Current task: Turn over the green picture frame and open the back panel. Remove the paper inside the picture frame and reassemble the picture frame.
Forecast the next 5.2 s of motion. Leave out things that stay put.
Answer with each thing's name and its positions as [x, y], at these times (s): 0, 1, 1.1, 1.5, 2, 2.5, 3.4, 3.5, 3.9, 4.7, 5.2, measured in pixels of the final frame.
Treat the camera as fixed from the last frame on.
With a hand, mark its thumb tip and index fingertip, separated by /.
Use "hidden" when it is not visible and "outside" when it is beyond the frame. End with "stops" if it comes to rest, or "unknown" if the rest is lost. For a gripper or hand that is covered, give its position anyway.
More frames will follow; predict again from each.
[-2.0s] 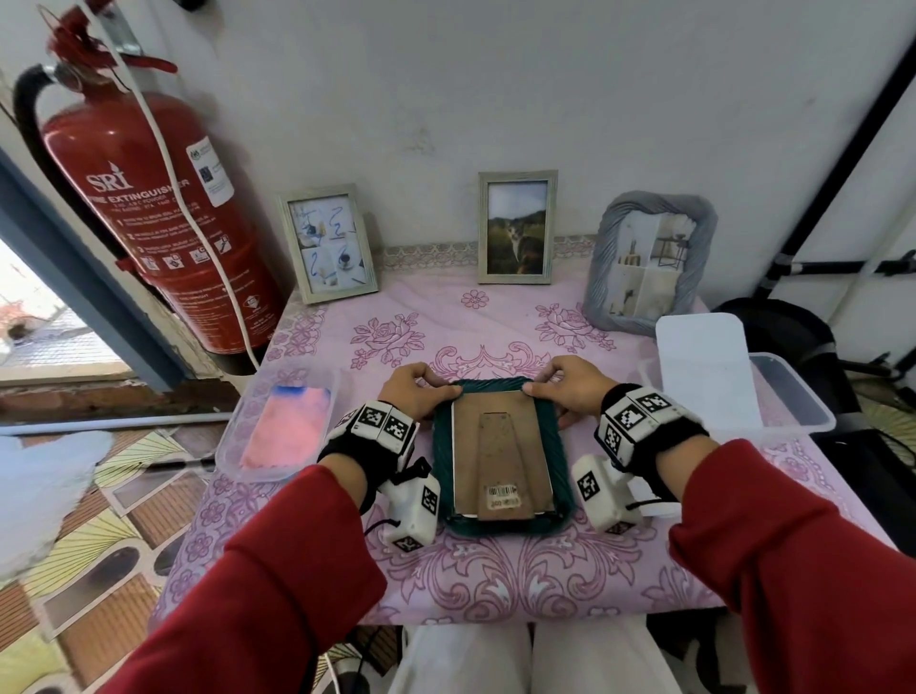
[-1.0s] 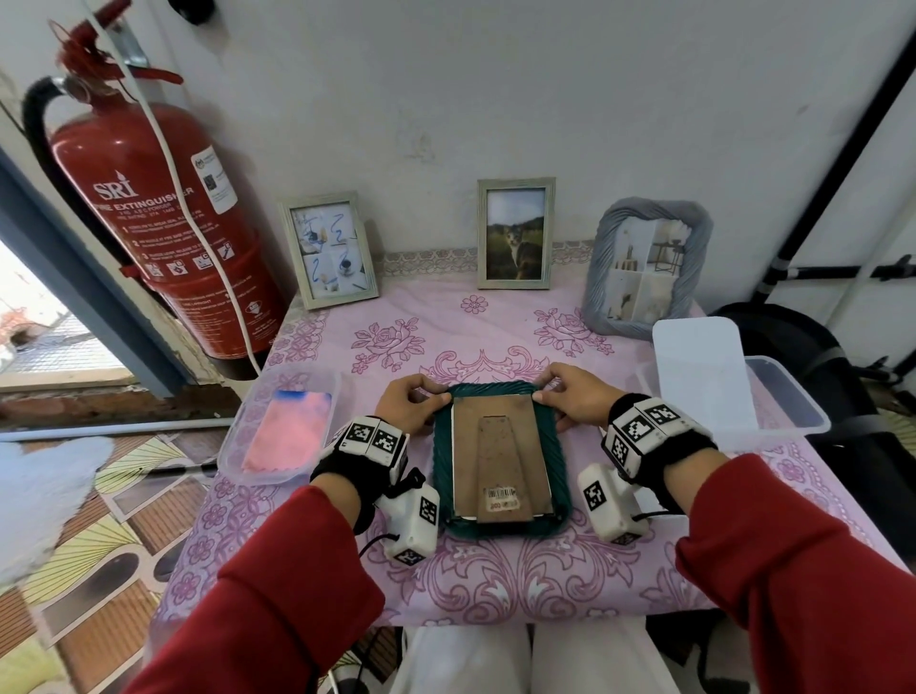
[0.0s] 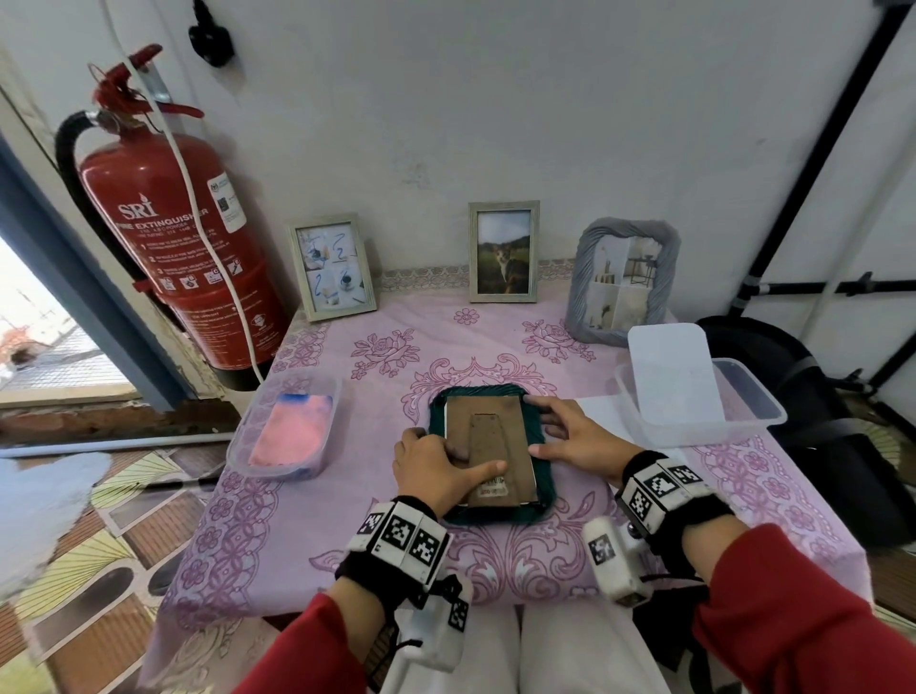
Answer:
brown back panel: [488, 451] [482, 449] [483, 450] [489, 449] [488, 448] [463, 442] [384, 462] stops
left hand: [506, 463]/[466, 462] [448, 443]/[442, 439] [449, 450]/[439, 438] [463, 450]/[443, 435] [483, 449]/[468, 462] [446, 438]/[437, 446] [390, 475]/[359, 449] [390, 474]/[358, 451] [420, 453]/[411, 442] [423, 460]/[446, 455] [464, 464]/[442, 460]

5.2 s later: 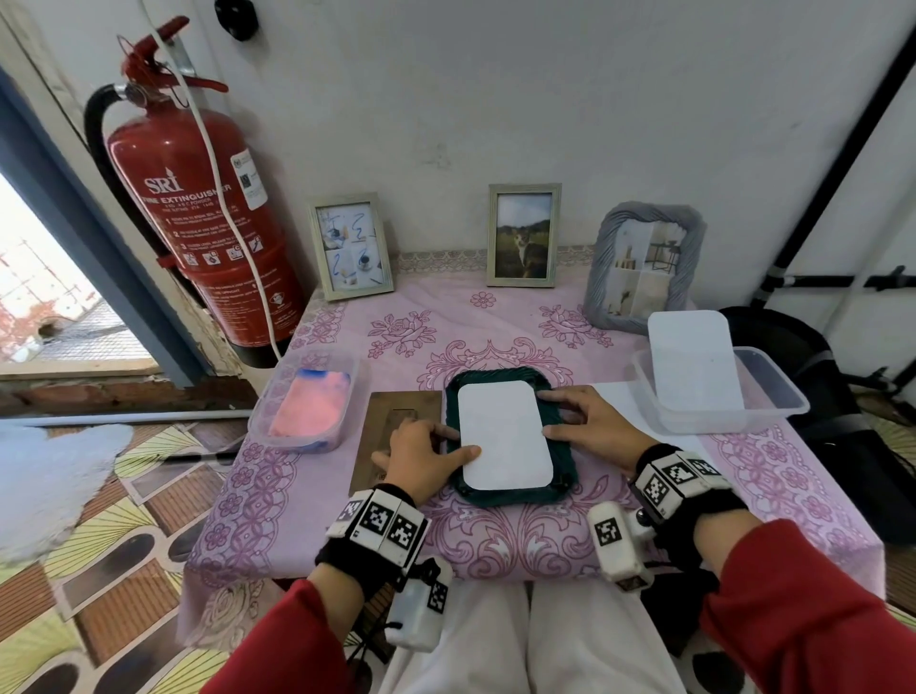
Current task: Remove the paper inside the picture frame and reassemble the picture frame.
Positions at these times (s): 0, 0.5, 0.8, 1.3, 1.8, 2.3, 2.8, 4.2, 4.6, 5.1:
white rounded paper: [504, 435] [490, 426] [490, 424] [491, 413] [497, 380] [602, 395] [644, 419] stops
left hand: [478, 443]/[457, 439] [452, 428]/[445, 433] [451, 428]/[444, 432] [450, 416]/[444, 419] [451, 393]/[446, 394] [556, 410]/[554, 411] [606, 430]/[600, 424] [489, 451]/[470, 423] [503, 481]/[486, 433] [497, 459]/[496, 456]
right hand: [545, 431]/[539, 396] [545, 432]/[539, 396] [544, 432]/[538, 397] [545, 431]/[539, 396] [557, 400]/[548, 370] [679, 410]/[669, 400] [672, 419]/[661, 413] [531, 435]/[523, 405] [548, 441]/[528, 417] [538, 417]/[533, 405]

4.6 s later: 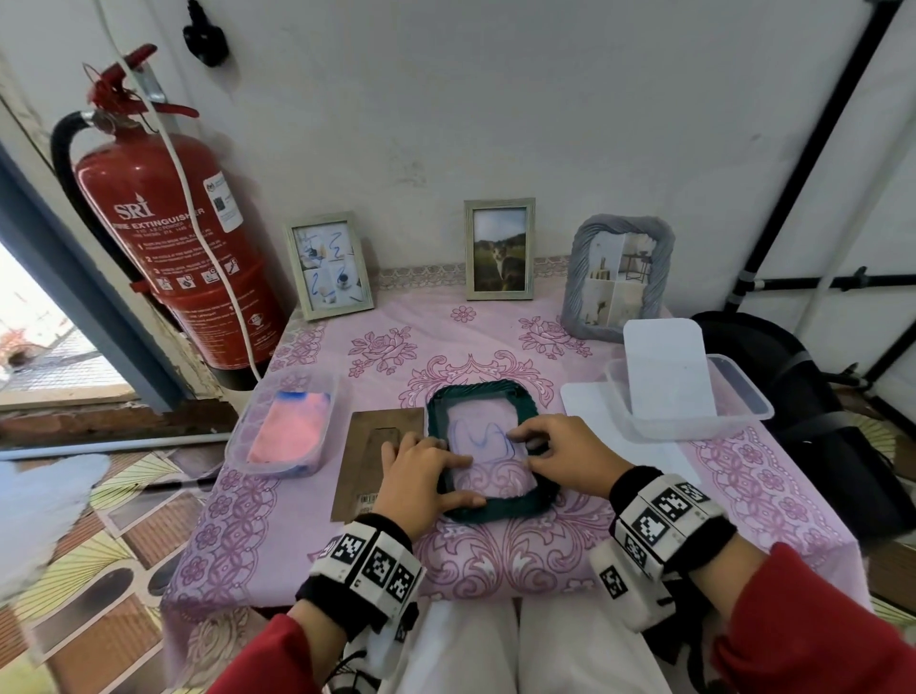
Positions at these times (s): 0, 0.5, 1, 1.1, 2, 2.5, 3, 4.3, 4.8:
left hand: [487, 497]/[469, 448] [479, 475]/[479, 471] [466, 456]/[466, 431] [466, 456]/[466, 430] [459, 453]/[462, 434] [567, 386]/[577, 370] [634, 379]/[612, 352] [632, 359]/[627, 336] [622, 371]/[611, 341]
right hand: [531, 454]/[510, 430] [519, 430]/[514, 419] [534, 452]/[528, 417] [534, 451]/[527, 422] [526, 459]/[522, 429] [629, 364]/[612, 354] [695, 382]/[704, 359] [687, 363]/[708, 350] [704, 356]/[717, 340]

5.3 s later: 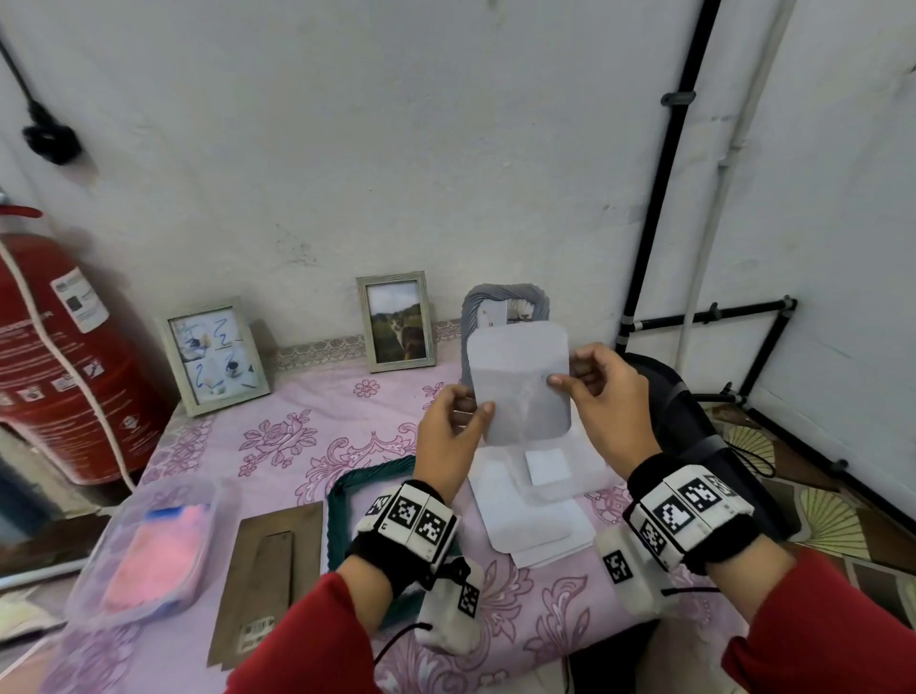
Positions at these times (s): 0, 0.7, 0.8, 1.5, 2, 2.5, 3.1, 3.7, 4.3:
brown back panel: [269, 580] [269, 580] [269, 580] [269, 580] [269, 580] [270, 577] [273, 580] [279, 564] [326, 521]
white-backed rounded photo: [520, 382] [383, 461] [377, 480] [387, 525] [391, 537] stops
left hand: [487, 403]/[478, 394] [355, 471]/[341, 441] [348, 493]/[332, 453] [360, 533]/[339, 493] [363, 544]/[341, 509] [303, 533]/[294, 508] [304, 565]/[259, 541] [257, 532]/[253, 505] [287, 496]/[283, 469]
right hand: [551, 375]/[563, 365] [429, 468]/[428, 422] [414, 483]/[418, 434] [418, 522]/[423, 474] [427, 531]/[426, 490] [448, 514]/[428, 497] stops

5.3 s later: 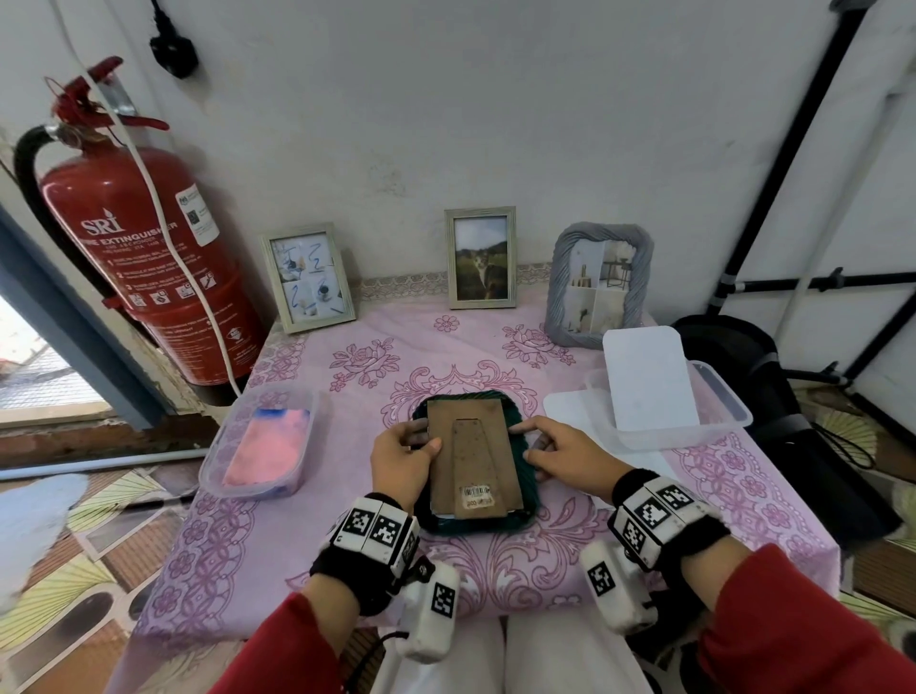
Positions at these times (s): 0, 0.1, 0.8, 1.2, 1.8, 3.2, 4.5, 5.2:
left hand: [434, 441]/[424, 423] [434, 440]/[425, 421] [431, 457]/[426, 441] [440, 460]/[429, 443] [447, 447]/[418, 417] [445, 451]/[422, 412] [397, 492]/[423, 482] [418, 509]/[418, 501]
right hand: [527, 451]/[509, 432] [526, 452]/[509, 433] [509, 455]/[507, 427] [507, 459]/[507, 426] [497, 439]/[513, 402] [497, 440]/[505, 401] [530, 478]/[521, 477] [525, 495]/[530, 492]

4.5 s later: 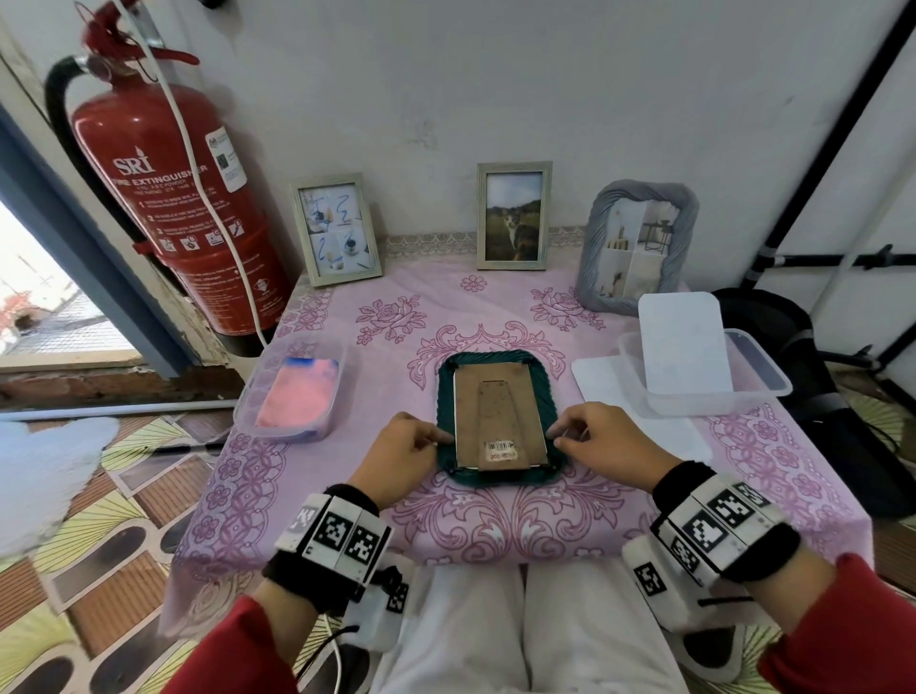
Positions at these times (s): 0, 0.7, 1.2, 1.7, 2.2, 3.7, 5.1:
green picture frame: [498, 416] [497, 419] [497, 418] [497, 415] [497, 420] [509, 409] [499, 341]
left hand: [424, 443]/[449, 435] [446, 460]/[446, 452] [452, 470]/[446, 457] [449, 472]/[450, 459] [451, 469]/[453, 458] [449, 430]/[453, 412] [446, 353]/[427, 313]
right hand: [557, 436]/[547, 436] [552, 452]/[557, 449] [550, 464]/[551, 455] [551, 467]/[546, 460] [551, 464]/[548, 457] [527, 411]/[508, 406] [561, 318]/[559, 307]

